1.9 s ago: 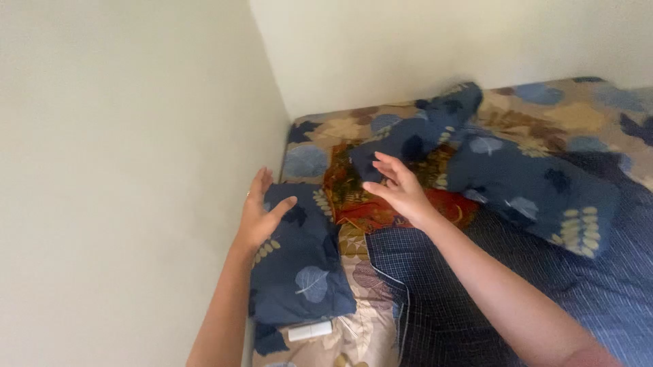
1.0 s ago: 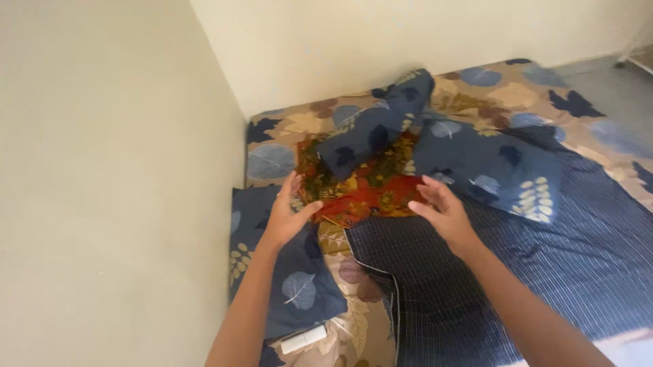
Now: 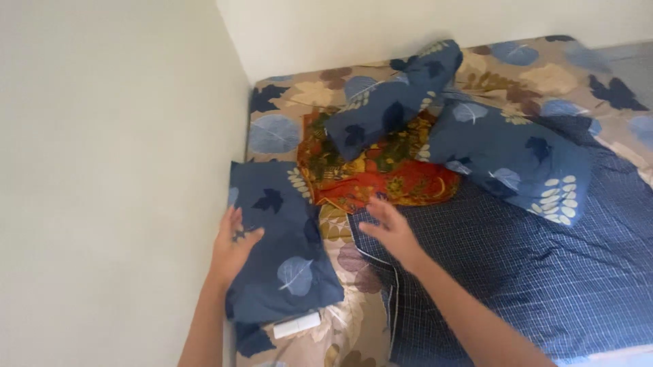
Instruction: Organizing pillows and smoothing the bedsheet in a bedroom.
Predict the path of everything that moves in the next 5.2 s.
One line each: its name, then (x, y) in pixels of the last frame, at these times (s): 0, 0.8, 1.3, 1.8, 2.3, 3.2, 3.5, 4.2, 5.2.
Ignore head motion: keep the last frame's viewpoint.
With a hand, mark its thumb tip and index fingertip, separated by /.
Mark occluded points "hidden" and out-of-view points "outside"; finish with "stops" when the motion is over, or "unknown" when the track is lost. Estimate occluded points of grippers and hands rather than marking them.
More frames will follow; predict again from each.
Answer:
blue leaf-print pillow: (279, 241) (279, 241) (289, 228) (291, 231) (286, 230) (284, 226) (286, 230) (295, 236) (348, 189)
left hand: (260, 230)/(231, 206) (260, 252)/(239, 241) (267, 259)/(246, 253) (266, 259)/(249, 268) (262, 262)/(251, 272) (249, 237)/(240, 247) (246, 236)/(232, 247) (234, 222)/(230, 233) (278, 164)/(280, 175)
right hand: (362, 224)/(370, 197) (325, 249)/(332, 235) (320, 256)/(334, 247) (326, 277)/(344, 268) (317, 272)/(325, 272) (327, 247)/(333, 247) (328, 232)/(333, 234) (343, 213)/(349, 215) (427, 165)/(437, 173)

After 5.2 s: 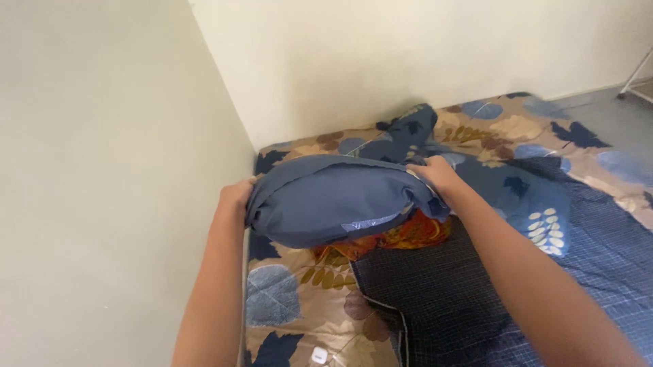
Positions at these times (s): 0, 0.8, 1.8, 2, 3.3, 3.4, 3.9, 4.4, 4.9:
blue leaf-print pillow: (332, 200) (390, 177) (438, 202) (447, 207) (579, 209) (590, 210) (647, 212) outside outside
left hand: (257, 177)/(259, 190) (312, 138)/(324, 144) (371, 134)/(354, 142) (383, 133)/(370, 145) (514, 119)/(511, 133) (529, 120)/(523, 132) (571, 119)/(540, 126) outside outside
right hand: (408, 167)/(419, 176) (479, 146)/(478, 157) (549, 201)/(547, 206) (565, 208)/(560, 213) outside outside outside outside outside

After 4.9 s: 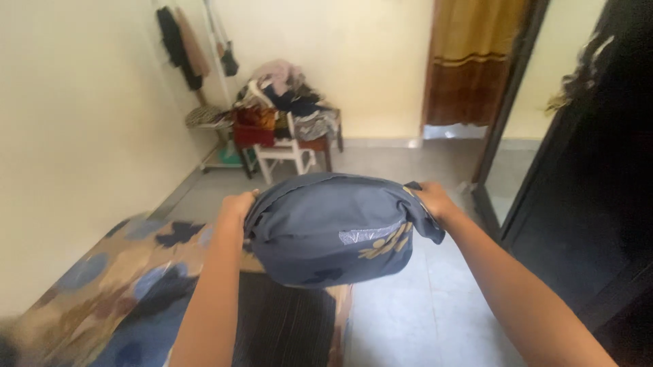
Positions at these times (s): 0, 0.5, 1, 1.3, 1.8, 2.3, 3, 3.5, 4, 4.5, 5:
blue leaf-print pillow: (332, 229) (359, 167) (390, 144) (397, 126) (380, 110) (371, 86) (356, 76) (340, 71) (330, 52) (321, 38) (308, 20)
left hand: (257, 191)/(250, 205) (302, 132)/(289, 143) (335, 106)/(329, 119) (342, 102)/(331, 115) (333, 84)/(330, 93) (332, 66)/(327, 79) (319, 67)/(311, 76) (303, 60)/(296, 70) (300, 44)/(294, 53) (290, 24)/(288, 31) (279, 5)/(279, 12)
right hand: (403, 191)/(404, 197) (431, 142)/(433, 151) (455, 107)/(458, 116) (456, 92)/(461, 100) (430, 75)/(433, 83) (411, 63)/(412, 70) (383, 53)/(383, 58) (366, 45)/(367, 52) (354, 35)/(353, 39) (341, 19)/(342, 24) (325, 6)/(330, 11)

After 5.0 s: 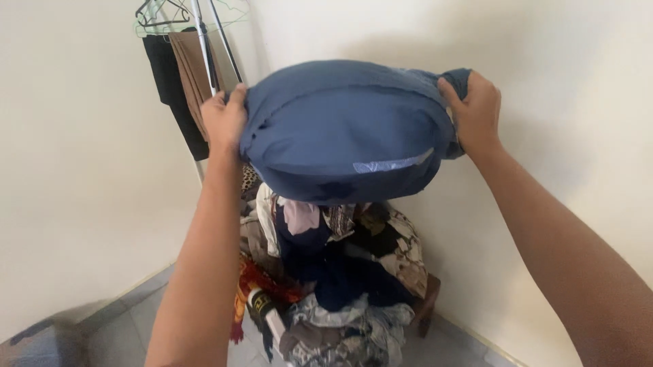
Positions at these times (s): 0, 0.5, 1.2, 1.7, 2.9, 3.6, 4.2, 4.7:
blue leaf-print pillow: (347, 133) (329, 73) (350, 111) (359, 156) (347, 165) (329, 161) (331, 164) (355, 171)
left hand: (241, 85)/(243, 106) (235, 55)/(240, 70) (272, 115)/(269, 128) (330, 184)/(318, 199) (322, 183)/(284, 194) (316, 184)/(281, 191) (311, 188)/(275, 199) (306, 182)/(264, 186)
right hand: (438, 81)/(458, 99) (401, 49)/(412, 61) (383, 100)/(391, 106) (395, 153)/(400, 152) (384, 161)/(395, 161) (375, 173)/(382, 162) (376, 169)/(386, 164) (377, 164)/(388, 145)

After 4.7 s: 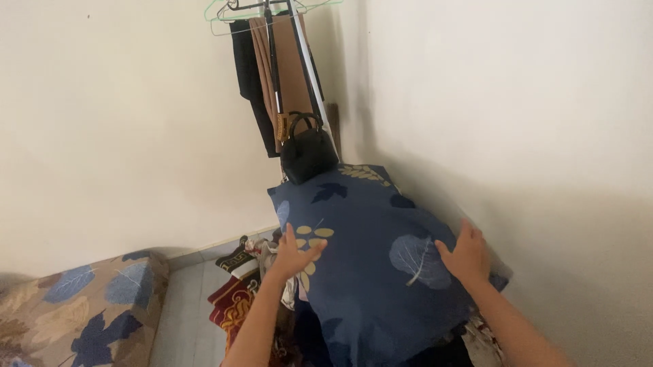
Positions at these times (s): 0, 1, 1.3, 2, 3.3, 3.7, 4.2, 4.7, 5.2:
left hand: (326, 245)/(287, 225) (172, 340)/(122, 326) outside outside outside outside outside outside outside
right hand: (438, 243)/(467, 221) (320, 283)/(342, 245) (251, 319)/(265, 272) outside outside/(35, 354) outside outside outside outside

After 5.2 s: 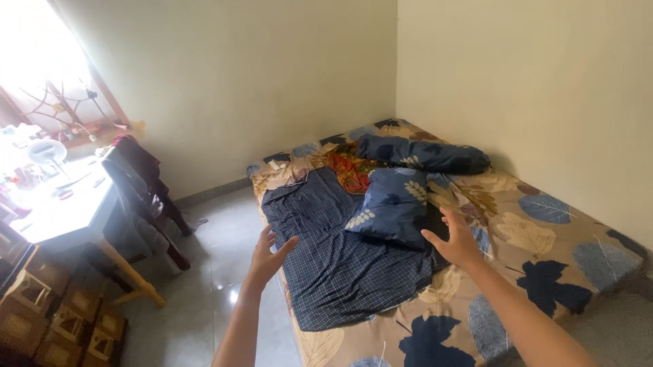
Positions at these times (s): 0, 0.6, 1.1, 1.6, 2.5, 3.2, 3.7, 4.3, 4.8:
left hand: (296, 240)/(269, 226) (297, 227)/(272, 217) (280, 206)/(262, 195) (275, 201)/(259, 189) (295, 182)/(284, 175) (298, 158)/(294, 151) (299, 160)/(296, 153) (303, 164)/(301, 157) (292, 154)/(293, 149)
right hand: (422, 231)/(443, 207) (413, 221)/(431, 198) (389, 218)/(411, 199) (381, 212)/(401, 195) (396, 203)/(419, 190) (381, 203)/(407, 194) (383, 200)/(410, 191) (384, 204)/(410, 194) (372, 191)/(400, 188)

